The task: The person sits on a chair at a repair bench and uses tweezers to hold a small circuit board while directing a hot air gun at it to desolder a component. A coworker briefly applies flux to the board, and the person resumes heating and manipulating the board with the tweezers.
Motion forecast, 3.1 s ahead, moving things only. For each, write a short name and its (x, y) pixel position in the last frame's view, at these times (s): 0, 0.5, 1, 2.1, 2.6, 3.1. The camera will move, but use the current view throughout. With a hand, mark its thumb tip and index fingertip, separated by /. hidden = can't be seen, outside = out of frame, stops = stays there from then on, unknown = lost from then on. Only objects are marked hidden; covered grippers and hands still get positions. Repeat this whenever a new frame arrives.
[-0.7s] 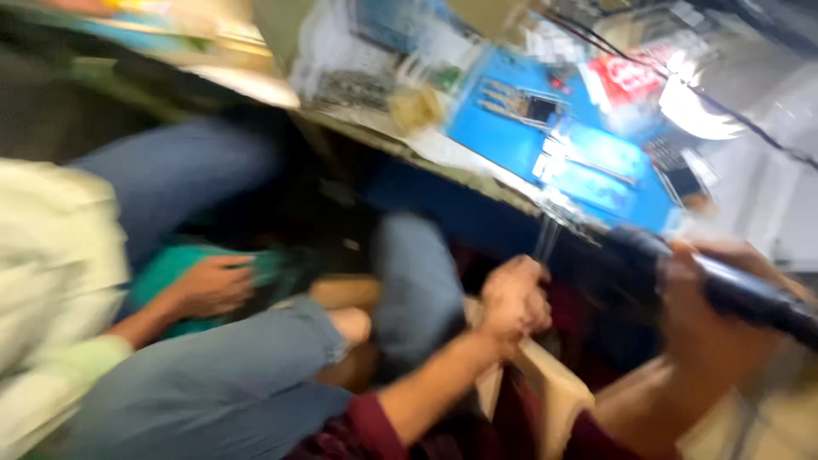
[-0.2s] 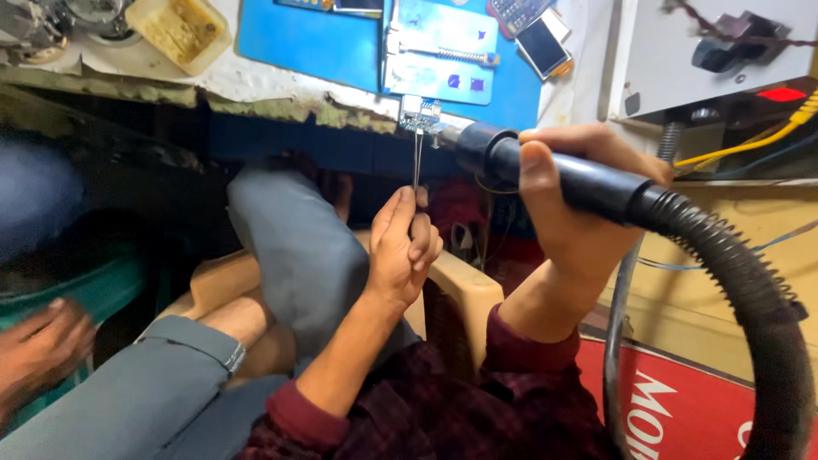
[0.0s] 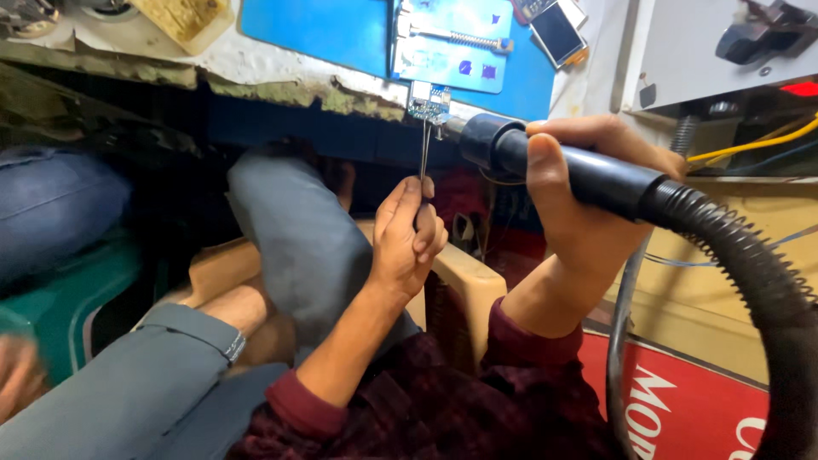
black hot air gun: (583, 174) (587, 169) (625, 160) (573, 99) (543, 102) (515, 105)
metal tweezers: (424, 156) (427, 154) (424, 151) hidden (395, 220) (403, 216)
left hand: (411, 182)/(429, 198) (412, 180)/(433, 194) (573, 240)/(573, 242) (486, 234)/(500, 203) (392, 235)/(406, 241) (399, 232)/(409, 233)
right hand: (537, 137)/(550, 133) (538, 140)/(548, 140) (611, 112)/(613, 121) (639, 97)/(660, 109) (698, 291)/(687, 284) (359, 371)/(371, 366)

